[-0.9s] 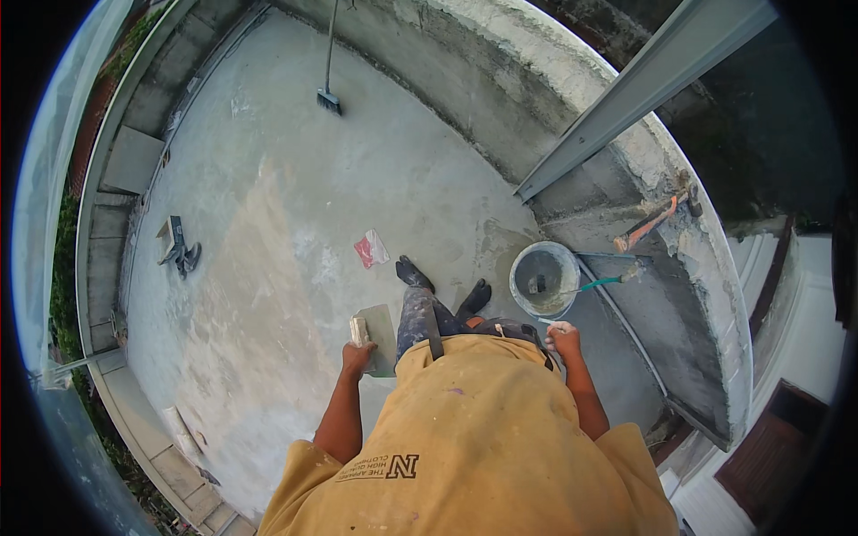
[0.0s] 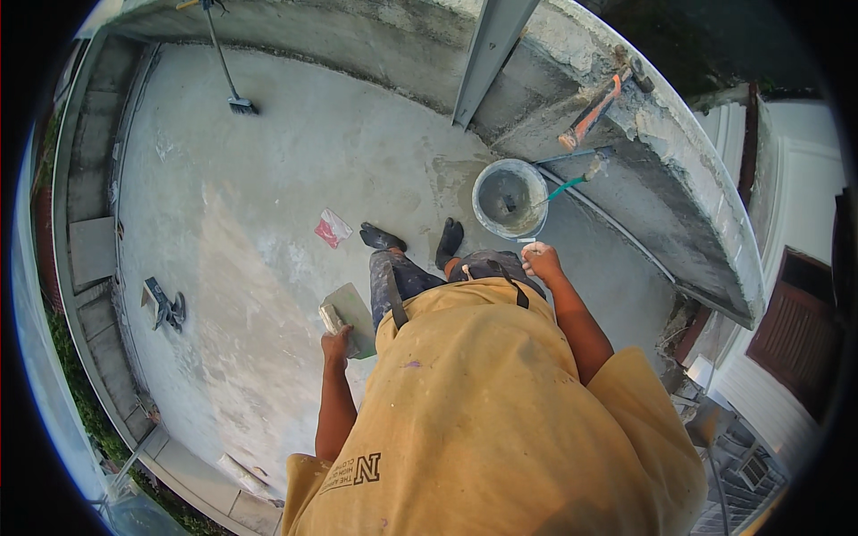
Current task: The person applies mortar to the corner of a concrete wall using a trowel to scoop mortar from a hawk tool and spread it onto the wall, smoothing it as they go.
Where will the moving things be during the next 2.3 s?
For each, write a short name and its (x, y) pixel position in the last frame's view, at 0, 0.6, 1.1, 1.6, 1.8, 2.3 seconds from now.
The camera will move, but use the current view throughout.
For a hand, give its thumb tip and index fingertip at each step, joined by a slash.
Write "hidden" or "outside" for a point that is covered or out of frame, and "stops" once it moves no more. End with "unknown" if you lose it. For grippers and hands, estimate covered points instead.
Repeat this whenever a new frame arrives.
left hand: (349, 326)/(347, 326) (353, 326)/(351, 328) (351, 324)/(349, 325) (344, 325)/(342, 326) (346, 334)/(343, 334) (341, 341)/(338, 342)
right hand: (523, 252)/(523, 253) (522, 249)/(522, 250) (553, 224)/(556, 220) (602, 182)/(600, 164) (600, 178)/(601, 161) (592, 174)/(598, 161)

